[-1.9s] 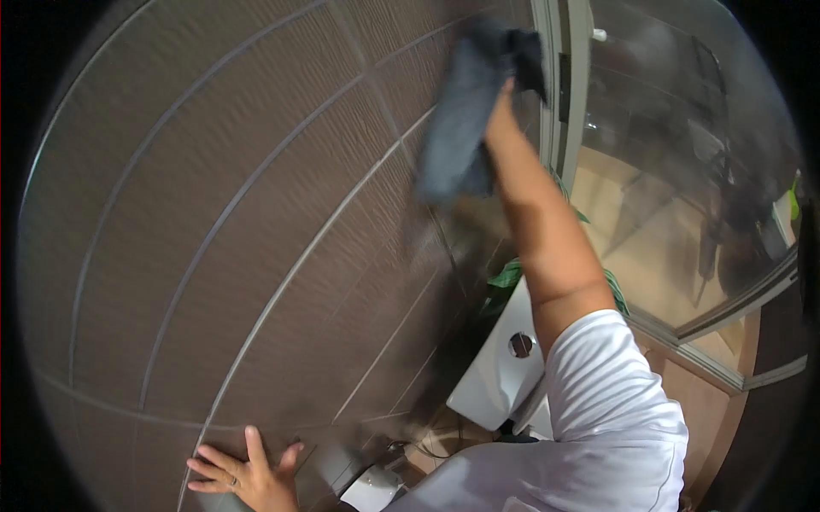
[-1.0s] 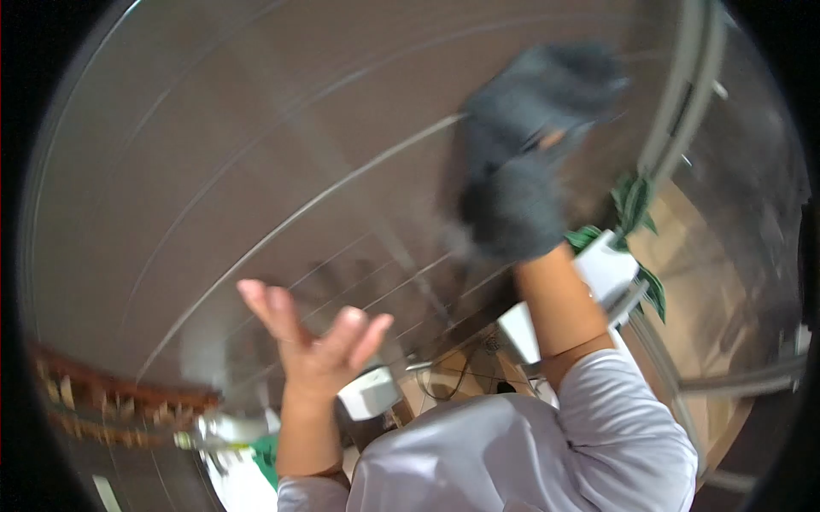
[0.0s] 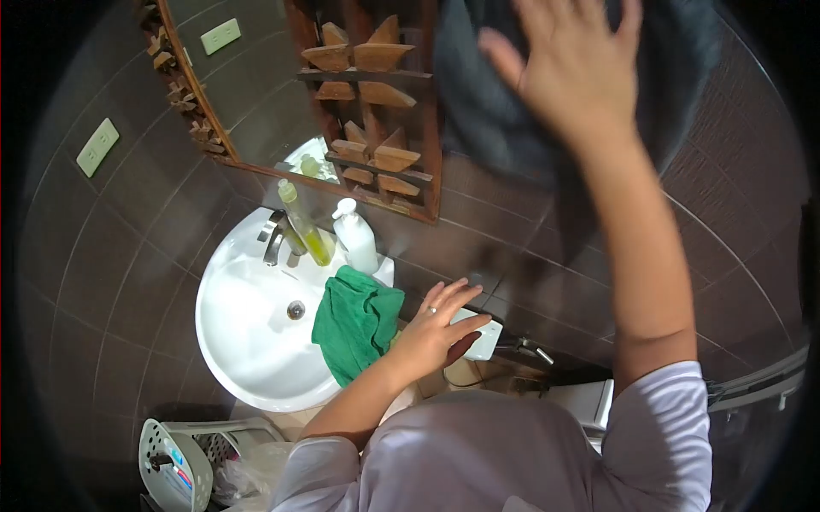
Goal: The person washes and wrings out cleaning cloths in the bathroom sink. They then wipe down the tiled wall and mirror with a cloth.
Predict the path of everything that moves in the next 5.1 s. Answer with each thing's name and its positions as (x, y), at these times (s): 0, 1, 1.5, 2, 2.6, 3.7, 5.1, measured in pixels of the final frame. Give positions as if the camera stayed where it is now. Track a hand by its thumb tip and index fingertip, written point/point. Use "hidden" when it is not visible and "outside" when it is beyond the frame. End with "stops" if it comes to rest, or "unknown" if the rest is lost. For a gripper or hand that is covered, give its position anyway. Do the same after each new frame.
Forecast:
dark gray cloth: (564, 77) (646, 80) (625, 265) (693, 319) outside hidden (636, 62)
left hand: (470, 333)/(485, 316) (474, 322)/(481, 305) (569, 339)/(582, 330) (526, 364)/(535, 353) (579, 295)/(604, 274) unknown
right hand: (500, 28)/outside (620, 58)/(629, 13) (630, 271)/(634, 244) (688, 286)/(710, 290) unknown

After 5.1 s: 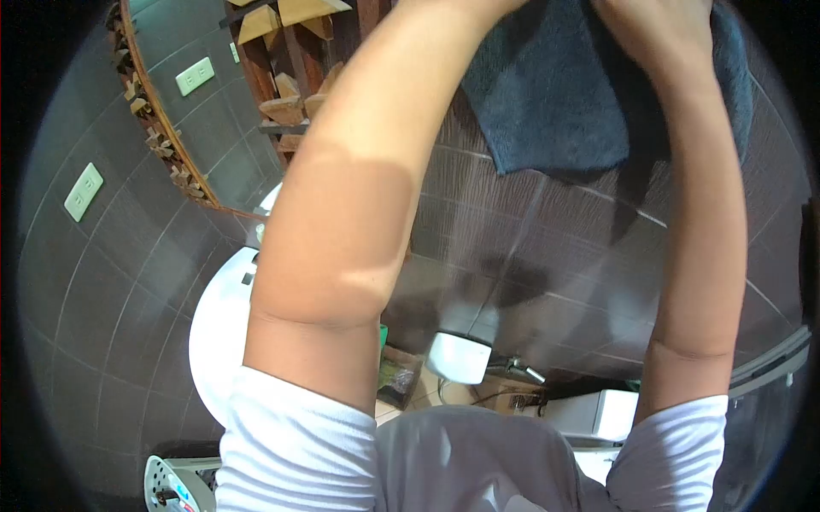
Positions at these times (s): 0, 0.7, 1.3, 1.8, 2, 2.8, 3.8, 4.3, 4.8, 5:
dark gray cloth: (589, 77) (510, 244) (471, 316) (453, 344) (470, 356) (474, 363) (382, 287) (407, 387) (187, 417) (155, 367)

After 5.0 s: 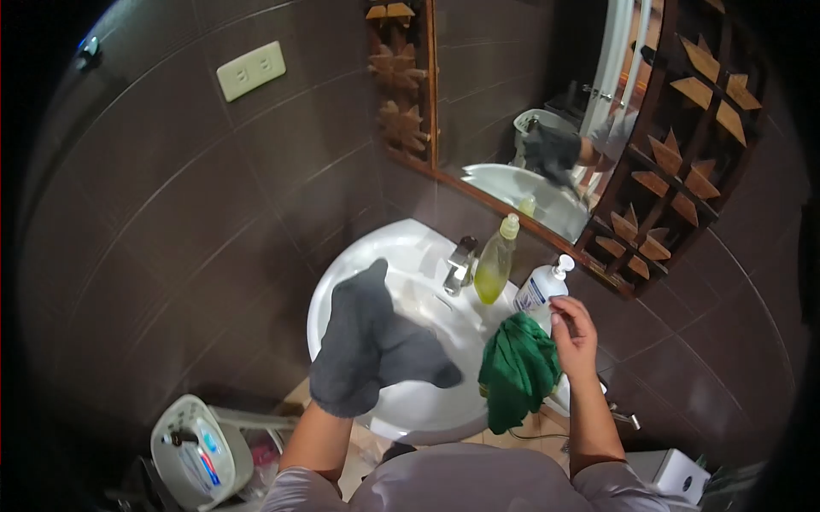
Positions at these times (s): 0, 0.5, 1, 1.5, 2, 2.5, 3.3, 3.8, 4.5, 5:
dark gray cloth: (372, 339) (403, 91) (704, 139) (603, 59) (498, 120) (558, 69) (442, 157) (310, 146) (290, 214) (385, 202)
yellow dish soap bottle: (496, 262) (496, 262) (496, 262) (496, 262) (496, 262) (496, 262) (496, 262) (494, 254) (393, 223) (390, 217)
left hand: (381, 292)/(388, 293) (442, 46)/(411, 22) (699, 87)/(694, 48) (647, 53)/(631, 20) (541, 81)/(527, 52) (596, 55)/(585, 28) (448, 121)/(442, 104) (321, 115)/(326, 105) (302, 207)/(306, 190) (383, 208)/(398, 176)
right hand: (556, 316)/(555, 301) (706, 205)/(743, 196) (680, 208)/(703, 201) (677, 200)/(728, 197) (678, 200)/(728, 196) (679, 200)/(727, 197) (491, 234)/(505, 203) (493, 232)/(520, 203) (392, 210)/(405, 175) (487, 209)/(482, 184)

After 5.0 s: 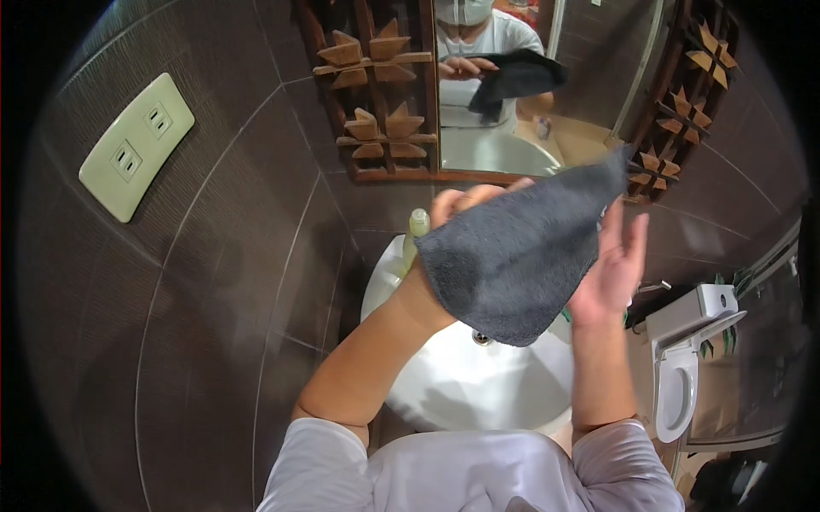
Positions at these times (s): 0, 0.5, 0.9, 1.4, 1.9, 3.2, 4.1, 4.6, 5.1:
dark gray cloth: (519, 250) (544, 36) (490, 168) (574, 166) (511, 119) (375, 63) (366, 129) (506, 332) (651, 379)
left hand: (512, 257)/(525, 211) (442, 235)/(420, 192) (440, 235)/(413, 197) (428, 229)/(401, 195) (421, 213)/(400, 180) (351, 145)/(325, 126) (333, 183)/(321, 168) (416, 356)/(442, 226) (654, 359)/(644, 354)
right hand: (634, 213)/(594, 182) (466, 23)/outside (465, 168)/(461, 156) (538, 154)/(560, 133) (488, 142)/(469, 117) (329, 55)/(329, 35) (342, 143)/(325, 127) (551, 275)/(544, 222) (674, 346)/(661, 334)

